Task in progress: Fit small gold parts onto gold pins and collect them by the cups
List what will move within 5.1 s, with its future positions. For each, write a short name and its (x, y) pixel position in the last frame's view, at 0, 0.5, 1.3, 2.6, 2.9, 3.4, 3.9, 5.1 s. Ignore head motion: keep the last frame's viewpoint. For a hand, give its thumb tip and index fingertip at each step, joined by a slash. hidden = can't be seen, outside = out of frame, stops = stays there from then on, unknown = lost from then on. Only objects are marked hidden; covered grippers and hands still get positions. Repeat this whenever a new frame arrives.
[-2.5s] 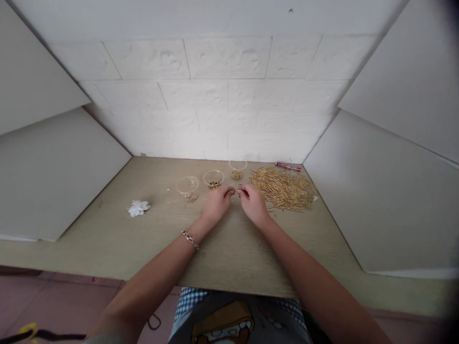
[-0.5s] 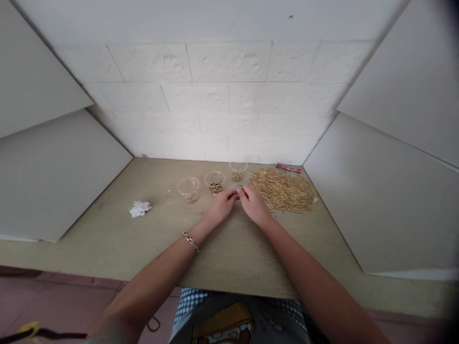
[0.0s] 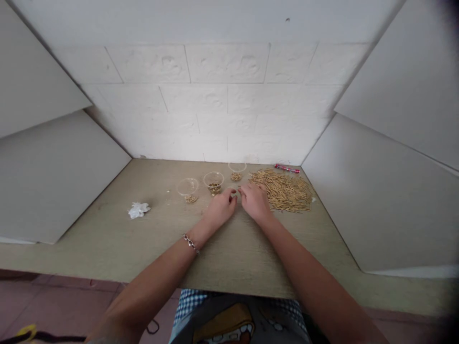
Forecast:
left hand: (236, 198)/(238, 193) (237, 198)/(237, 187) (235, 191)/(238, 190) (235, 187)/(236, 194) (236, 189)/(236, 195) (238, 191)/(238, 194) (239, 191)/(238, 193) (242, 202)/(243, 204)
right hand: (241, 192)/(240, 195) (241, 195)/(239, 199) (240, 189)/(238, 190) (235, 195)/(234, 190) (236, 195)/(234, 190) (236, 196)/(236, 191) (242, 192)/(250, 167) (243, 180)/(242, 177)

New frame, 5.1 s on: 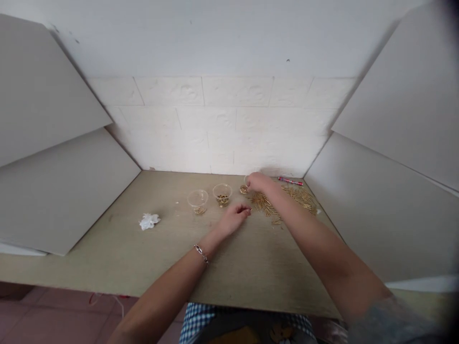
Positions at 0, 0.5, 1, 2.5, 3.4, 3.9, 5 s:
small gold part: hidden hidden (253, 187) (255, 200) (250, 201) stops
left hand: (251, 212)/(252, 214) (249, 212)/(251, 211) (244, 203)/(242, 201) (248, 205)/(249, 209) (246, 204)/(247, 208) stops
right hand: (249, 191)/(248, 189) (247, 183)/(244, 183) (252, 188)/(249, 189) (255, 195)/(253, 200) (251, 202)/(249, 202) stops

